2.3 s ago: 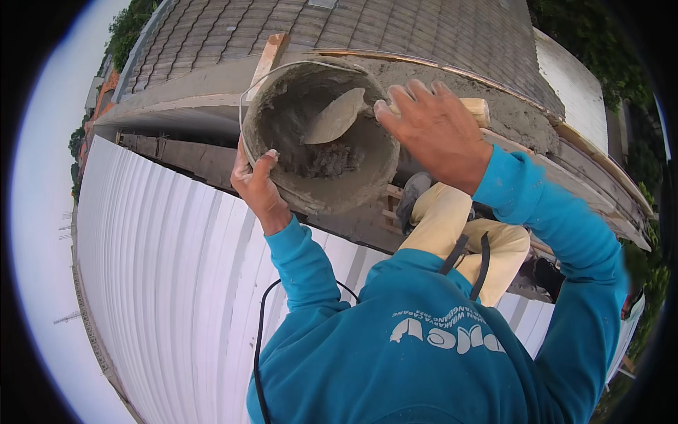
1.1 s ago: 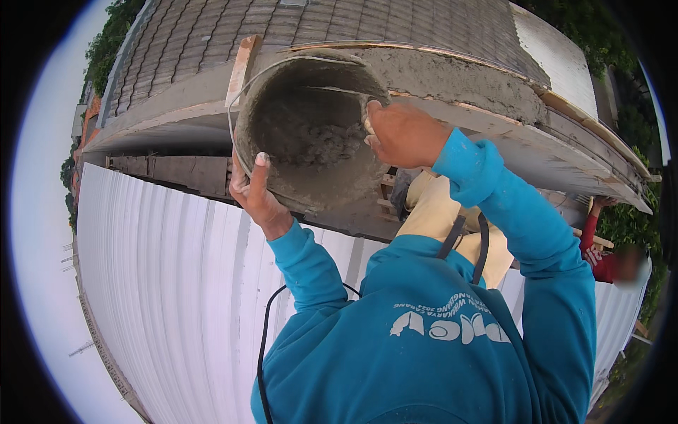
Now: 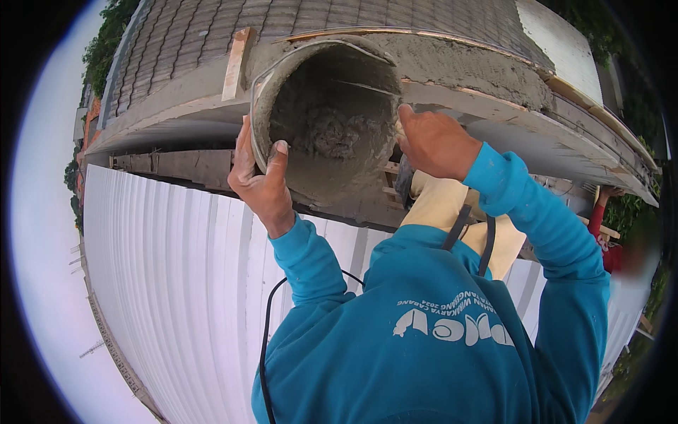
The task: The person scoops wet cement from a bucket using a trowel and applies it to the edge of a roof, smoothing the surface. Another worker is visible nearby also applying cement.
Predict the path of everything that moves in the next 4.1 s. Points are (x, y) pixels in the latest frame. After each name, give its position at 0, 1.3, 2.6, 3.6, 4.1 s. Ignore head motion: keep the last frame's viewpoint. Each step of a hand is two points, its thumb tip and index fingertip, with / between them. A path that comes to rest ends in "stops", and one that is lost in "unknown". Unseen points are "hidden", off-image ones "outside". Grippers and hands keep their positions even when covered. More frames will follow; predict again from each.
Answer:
grey cement-coated bucket: (326, 122) (283, 162) (276, 192) (287, 189) (294, 172)
trowel with wooden handle: (387, 99) (339, 69) (367, 87) (357, 77) (358, 88)
left hand: (281, 142)/(253, 115) (248, 196)/(238, 186) (243, 226)/(236, 216) (248, 218)/(241, 207) (249, 203)/(241, 190)
right hand: (404, 144)/(409, 126) (342, 100)/(347, 79) (363, 89)/(366, 104) (340, 82)/(344, 92) (343, 104)/(353, 107)

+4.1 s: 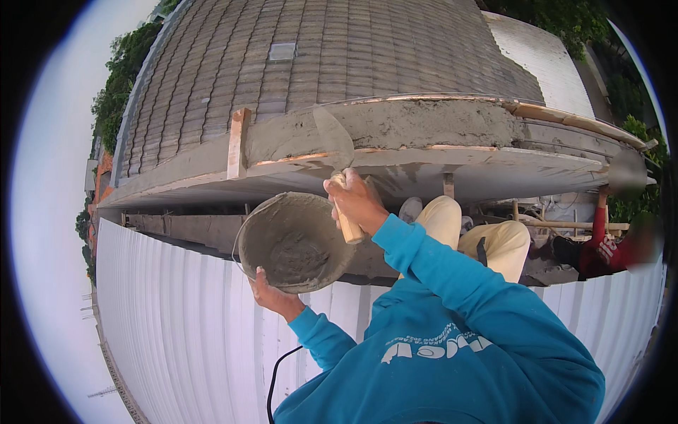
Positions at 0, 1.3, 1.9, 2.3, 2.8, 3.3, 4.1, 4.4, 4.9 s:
grey cement-coated bucket: (296, 243) (299, 238) (297, 231) (299, 231) (297, 230) (296, 227) (294, 200) (294, 177) (433, 122)
trowel with wooden handle: (340, 164) (507, 162) (490, 149) (535, 167) (420, 146) (517, 160) (548, 154) (553, 216) (549, 267)
left hand: (259, 271)/(251, 260) (259, 264)/(256, 255) (255, 257)/(256, 249) (256, 260)/(255, 250) (251, 258)/(252, 248) (257, 257)/(249, 250) (229, 240)/(233, 226) (228, 220)/(226, 205) (346, 119)/(337, 94)
right hand: (328, 181)/(339, 181) (511, 170)/(498, 177) (497, 158)/(492, 171) (529, 183)/(522, 188) (408, 169)/(420, 166) (522, 172)/(513, 176) (538, 193)/(550, 177) (546, 252)/(559, 234) (541, 264)/(554, 256)

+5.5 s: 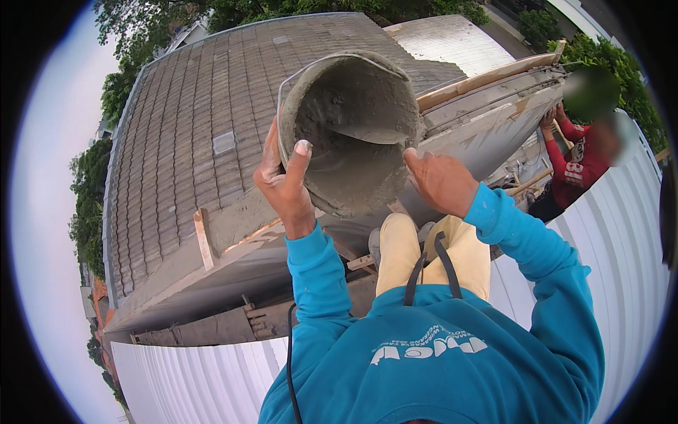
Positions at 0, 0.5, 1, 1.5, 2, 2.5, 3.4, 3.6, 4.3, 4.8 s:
grey cement-coated bucket: (347, 132) (324, 148) (341, 146) (304, 139) (314, 125) (449, 114) (542, 166) (552, 163) (529, 176) hidden
trowel with wooden handle: (387, 139) (366, 159) (367, 180) (360, 163) (455, 117) (544, 139) (599, 184) (600, 186) (551, 194) (540, 184)
left hand: (304, 145)/(282, 117) (290, 159)/(268, 136) (300, 170)/(280, 136) (251, 151)/(242, 141) (253, 148)/(252, 136) (371, 96)/(382, 89) unknown
right hand: (415, 174)/(416, 157) (400, 180)/(396, 162) (373, 209)/(376, 196) (386, 182)/(372, 184) (448, 159)/(459, 145) (526, 151)/(521, 146) (582, 171)/(585, 173) (582, 171)/(585, 170) (536, 175)/(537, 173) (526, 180)/(522, 174)

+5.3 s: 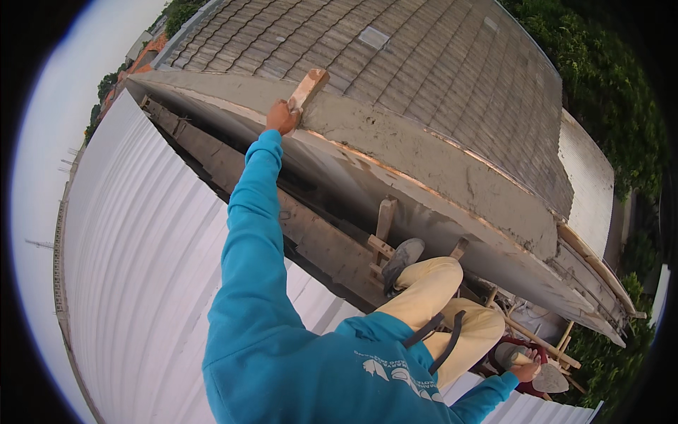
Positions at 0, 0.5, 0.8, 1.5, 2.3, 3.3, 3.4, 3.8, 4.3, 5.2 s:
trowel with wooden handle: (541, 373) (540, 359) (535, 360) (533, 374) (539, 369) (547, 336) (550, 338) (543, 342) (538, 330) (542, 379)
wooden block float: (304, 95) (343, 105) (375, 115) (349, 110) (357, 108) (412, 135) (389, 113) (292, 100) (390, 128) (517, 200)
left hand: (302, 110)/(293, 100) (337, 124)/(327, 116) (368, 138)/(359, 124) (346, 132)/(337, 112) (351, 133)/(346, 114) (390, 149)/(387, 128) (373, 133)/(368, 113) (292, 112)/(284, 104) (380, 151)/(375, 132) (504, 221)/(501, 194)
right hand: (538, 357)/(539, 355) (531, 344)/(532, 345) (527, 345)/(528, 346) (533, 360)/(532, 360) (535, 354)/(535, 354) (539, 328)/(540, 325) (540, 330)/(541, 328) (534, 335)/(535, 333) (527, 323)/(530, 320) (533, 366)/(537, 368)

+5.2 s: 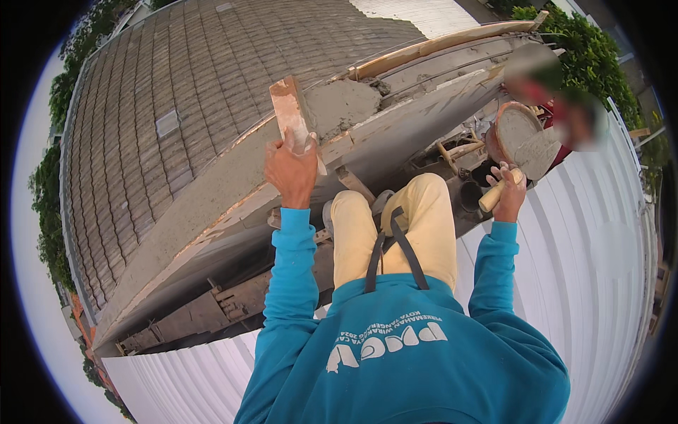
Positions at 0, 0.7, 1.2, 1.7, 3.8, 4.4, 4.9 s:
trowel with wooden handle: (525, 165) (583, 122) (575, 114) hidden (321, 7) (293, 76) (309, 123)
wooden block float: (293, 120) (195, 201) (178, 229) (183, 236) stops
orange bucket: (514, 131) (522, 141) (517, 142) (501, 147) (270, 120) (279, 116) (277, 118)
left hand: (312, 140)/(287, 130) (205, 218)/(188, 219) (190, 239)/(174, 242) (439, 218)/(393, 161) (249, 170)/(204, 191) (219, 180)/(222, 162) (219, 186)/(221, 163)
right hand: (502, 168)/(510, 164) (558, 128)/(564, 129) (562, 122)/(563, 122) (634, 92)/(620, 76) (399, 65)/(387, 24) (340, 78)/(322, 67) (312, 144)/(324, 112)

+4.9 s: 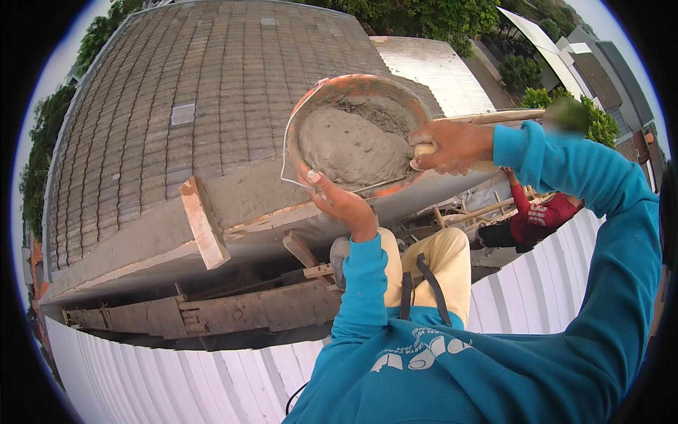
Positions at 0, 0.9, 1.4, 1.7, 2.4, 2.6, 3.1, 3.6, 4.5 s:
trowel with wooden handle: (408, 152) (484, 117) (473, 73) (410, 97) (436, 155) (446, 150) (482, 98) (492, 136) (431, 81)
orange bucket: (358, 138) (355, 138) (379, 130) (384, 130) (394, 129) (388, 131) (359, 140) (357, 138) (395, 142)
left hand: (309, 177)/(299, 158) (293, 166)/(295, 152) (340, 146)/(317, 124) (350, 151)/(319, 120) (371, 149)/(335, 116) (357, 151)/(326, 115) (309, 171)/(296, 152) (312, 172)/(290, 153) (364, 177)/(332, 132)
right hand: (415, 169)/(416, 147) (510, 137)/(509, 120) (510, 103)/(505, 83) (443, 119)/(437, 105) (440, 167)/(441, 159) (452, 159)/(450, 156) (506, 119)/(502, 98) (517, 150)/(512, 138) (469, 101)/(457, 83)

